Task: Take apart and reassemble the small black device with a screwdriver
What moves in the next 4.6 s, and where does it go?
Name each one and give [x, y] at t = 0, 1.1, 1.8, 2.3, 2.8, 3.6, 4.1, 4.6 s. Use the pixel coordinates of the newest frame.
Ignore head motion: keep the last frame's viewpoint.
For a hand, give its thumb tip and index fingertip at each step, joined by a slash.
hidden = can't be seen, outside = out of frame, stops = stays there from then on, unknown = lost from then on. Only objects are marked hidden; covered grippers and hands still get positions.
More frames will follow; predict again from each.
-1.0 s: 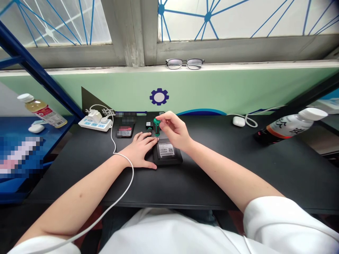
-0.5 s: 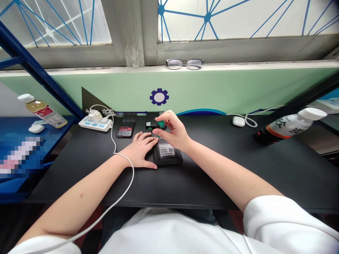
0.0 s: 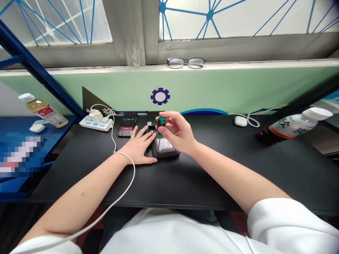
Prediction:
green and black screwdriver: [161, 128] [160, 134] [156, 136] [151, 139] [152, 138] [146, 146] [206, 133] [209, 138]
left hand: [156, 160]/[157, 135] [158, 162]/[160, 136] [158, 161]/[160, 137] [158, 160]/[159, 137] [157, 160]/[159, 138] [163, 157]/[158, 147] [161, 155]/[161, 141] [158, 150]/[159, 139]
right hand: [159, 129]/[158, 115] [155, 139]/[162, 133] [154, 139]/[160, 133] [160, 133]/[156, 130] [161, 134]/[154, 131] [157, 140]/[157, 136] [201, 119]/[201, 115] [202, 128]/[204, 126]

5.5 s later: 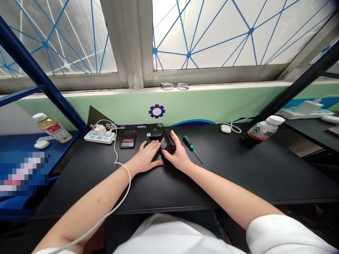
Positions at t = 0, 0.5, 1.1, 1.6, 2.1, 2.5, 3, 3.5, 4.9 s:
small black device with label: [167, 143] [173, 145] [177, 134] [174, 129] [177, 129] stops
small black device with label: [155, 131] [155, 131] [155, 131] [155, 131] [157, 144] [161, 163] [168, 151] [168, 157] [168, 156]
green and black screwdriver: [191, 147] [191, 147] [191, 147] [191, 147] [191, 147] [191, 147] [191, 147] [190, 145] [156, 134]
left hand: [162, 162]/[162, 144] [150, 153]/[155, 150] [148, 148]/[152, 147] [146, 148]/[152, 144] [149, 144]/[149, 137] [150, 146]/[151, 140] [165, 171]/[161, 140] [163, 175]/[164, 146] [160, 174]/[161, 147]
right hand: [164, 150]/[169, 131] [170, 154]/[164, 142] [168, 143]/[169, 131] [163, 137]/[165, 126] [160, 151]/[161, 145] [166, 177]/[150, 152] [170, 167]/[164, 132] [182, 139]/[188, 132] [154, 136]/[151, 127]

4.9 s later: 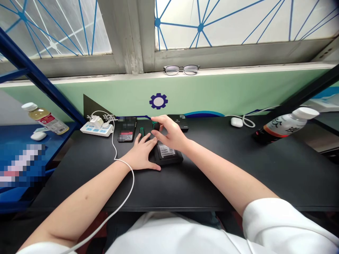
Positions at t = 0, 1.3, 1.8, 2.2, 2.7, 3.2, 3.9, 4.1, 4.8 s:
green and black screwdriver: [155, 128] [156, 126] [155, 130] [159, 128] [158, 126] [160, 129] [159, 128] [161, 124] [165, 119]
left hand: [161, 169]/[162, 141] [159, 167]/[158, 142] [159, 166]/[159, 143] [159, 166]/[160, 142] [159, 166]/[160, 143] [159, 156]/[159, 143] [156, 151]/[158, 143] [156, 151]/[158, 142] [152, 140]/[154, 140]
right hand: [154, 130]/[150, 119] [154, 124]/[148, 123] [148, 131]/[155, 123] [163, 120]/[153, 122] [152, 127]/[154, 121] [154, 127]/[154, 124] [158, 123]/[152, 118] [158, 124]/[154, 117] [162, 117]/[162, 109]

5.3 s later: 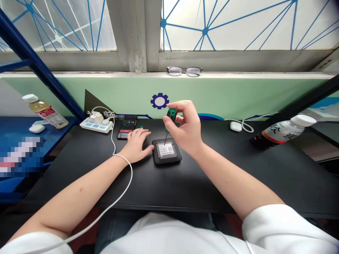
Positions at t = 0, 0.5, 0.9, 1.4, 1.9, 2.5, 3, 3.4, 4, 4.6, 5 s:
green and black screwdriver: [169, 123] [159, 137] [159, 140] [160, 141] [162, 138] [165, 138] [163, 144] [167, 144] [168, 141] [180, 130] [187, 128]
left hand: [152, 146]/[152, 134] [158, 163]/[159, 144] [158, 158]/[158, 139] [152, 144]/[152, 134] [155, 152]/[157, 144] [159, 159]/[161, 148] [159, 165]/[161, 151] [158, 165]/[162, 149] [158, 165]/[161, 149] [151, 140]/[152, 141] [147, 140]/[148, 131]
right hand: [166, 117]/[166, 109] [155, 138]/[154, 132] [154, 138]/[154, 134] [168, 132]/[157, 135] [161, 140]/[164, 131] [161, 143]/[167, 135] [171, 140]/[160, 138] [167, 145]/[165, 134] [167, 142]/[167, 129] [180, 131]/[186, 120] [186, 126]/[190, 117]

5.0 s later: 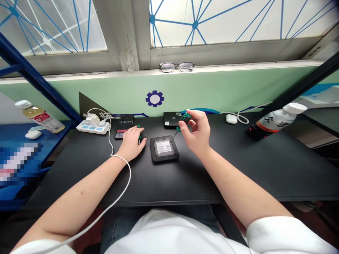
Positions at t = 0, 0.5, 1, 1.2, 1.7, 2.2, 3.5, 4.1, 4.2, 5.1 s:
green and black screwdriver: [182, 123] [176, 127] [175, 127] [174, 129] [176, 126] [177, 126] [171, 125] stops
left hand: [144, 138]/[145, 130] [152, 147]/[154, 139] [159, 163]/[160, 146] [159, 163]/[160, 146] [159, 163]/[159, 146] [159, 163]/[158, 145] [159, 163]/[159, 146] [159, 163]/[159, 146] [159, 163]/[159, 146] [159, 143]/[158, 144]
right hand: [181, 122]/[184, 112] [179, 127]/[173, 116] [179, 125]/[170, 115] [182, 124]/[173, 120] [179, 125]/[174, 117] [171, 128]/[177, 119] [177, 123]/[169, 120] [180, 120]/[171, 116] [180, 120]/[171, 115] [175, 126]/[180, 115]

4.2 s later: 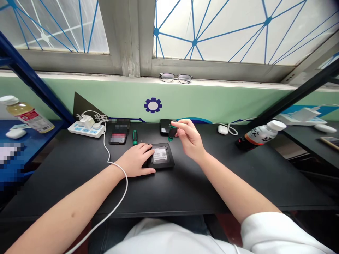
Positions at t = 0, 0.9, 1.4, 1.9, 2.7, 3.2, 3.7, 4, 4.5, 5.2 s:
green and black screwdriver: [172, 134] [172, 133] [184, 130] [190, 140] stops
green and black screwdriver: [135, 138] [135, 138] [135, 137] [135, 137] [134, 133] [142, 134] [128, 136] [129, 136] [129, 137] [130, 139]
left hand: [154, 170]/[155, 153] [155, 150]/[155, 151] [139, 137]/[142, 135] [137, 136]/[135, 132] [141, 132]/[137, 133] [148, 136]/[142, 136] [135, 131]/[132, 136] [139, 133]/[135, 137] [136, 132]/[134, 139] [138, 137]/[138, 141]
right hand: [179, 130]/[170, 124] [173, 136]/[178, 125] [187, 129]/[192, 120] [185, 134]/[185, 127] [161, 174]/[154, 146] [161, 174]/[154, 147] [162, 177]/[154, 147] [163, 175]/[154, 147] stops

